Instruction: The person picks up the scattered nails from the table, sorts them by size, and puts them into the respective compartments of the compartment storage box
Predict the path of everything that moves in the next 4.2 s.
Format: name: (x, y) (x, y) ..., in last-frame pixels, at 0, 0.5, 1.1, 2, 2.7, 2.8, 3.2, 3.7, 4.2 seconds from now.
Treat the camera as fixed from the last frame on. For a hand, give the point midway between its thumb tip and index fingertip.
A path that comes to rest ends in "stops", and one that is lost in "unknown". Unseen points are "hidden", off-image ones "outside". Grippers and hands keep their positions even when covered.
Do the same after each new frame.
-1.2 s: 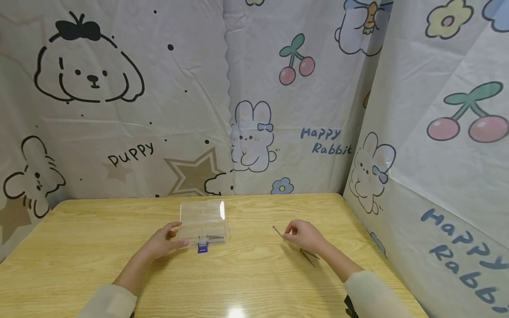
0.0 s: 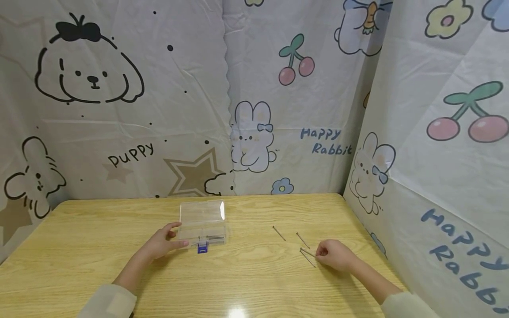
long steel nail: (309, 254) (309, 252) (300, 243) (280, 239) (265, 232) (263, 232) (250, 232) (241, 230) (235, 231)
right hand: (315, 255) (316, 253) (308, 244) (288, 240) (274, 232) (271, 232) (260, 233) (251, 230) (245, 231)

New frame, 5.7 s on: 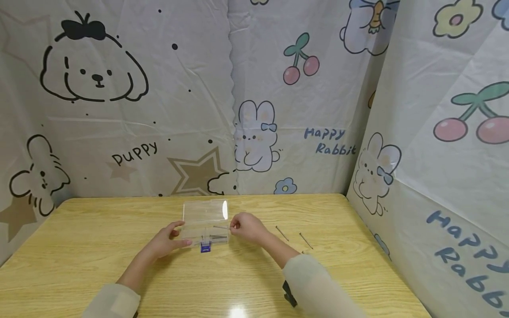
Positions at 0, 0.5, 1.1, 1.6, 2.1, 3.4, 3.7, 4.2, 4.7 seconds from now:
right hand: (233, 228) (226, 226) (225, 225) (225, 225) (225, 223) (272, 224) (285, 227) (302, 234) (307, 241)

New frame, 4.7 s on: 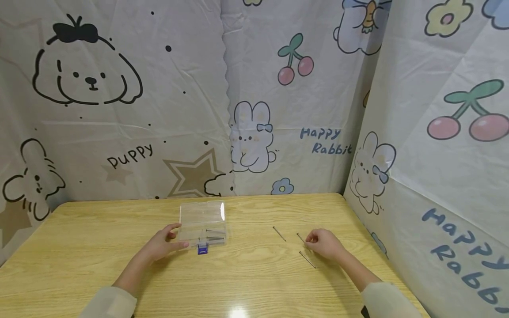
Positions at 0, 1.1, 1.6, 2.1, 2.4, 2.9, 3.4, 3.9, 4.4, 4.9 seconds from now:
long steel nail: (303, 240) (299, 235) (286, 228) (272, 225) (262, 225) (247, 224) (235, 224) (224, 225) (214, 226) (214, 227)
right hand: (304, 241) (304, 237) (292, 230) (278, 227) (269, 227) (255, 226) (245, 226) (235, 227) (224, 227) (223, 228)

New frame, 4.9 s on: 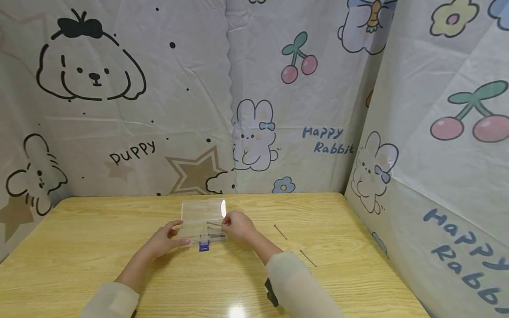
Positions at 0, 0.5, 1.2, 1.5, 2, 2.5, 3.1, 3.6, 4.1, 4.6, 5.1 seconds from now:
right hand: (224, 226) (224, 225) (223, 223) (226, 223) (240, 223) (258, 228) (283, 235) (299, 247) (308, 257) (310, 257) (308, 253)

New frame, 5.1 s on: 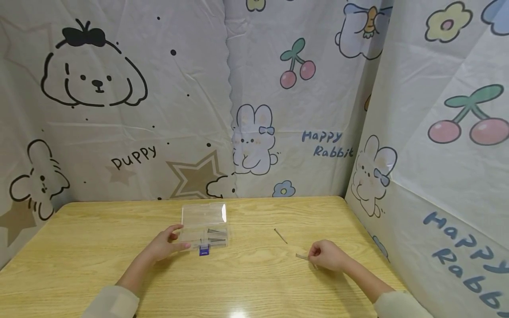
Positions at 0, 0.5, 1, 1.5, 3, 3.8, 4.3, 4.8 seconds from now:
long steel nail: (305, 257) (296, 252) (289, 248) (283, 243) (261, 235) (241, 231) (234, 229) (226, 227)
right hand: (308, 257) (300, 253) (292, 248) (286, 243) (265, 235) (247, 232) (240, 229) (233, 227)

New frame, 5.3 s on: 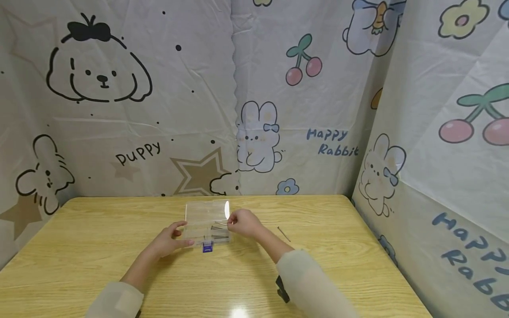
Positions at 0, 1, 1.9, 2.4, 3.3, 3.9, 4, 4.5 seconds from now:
right hand: (230, 225) (226, 224) (226, 224) (225, 224) (246, 222) (268, 223) (272, 223) (283, 229)

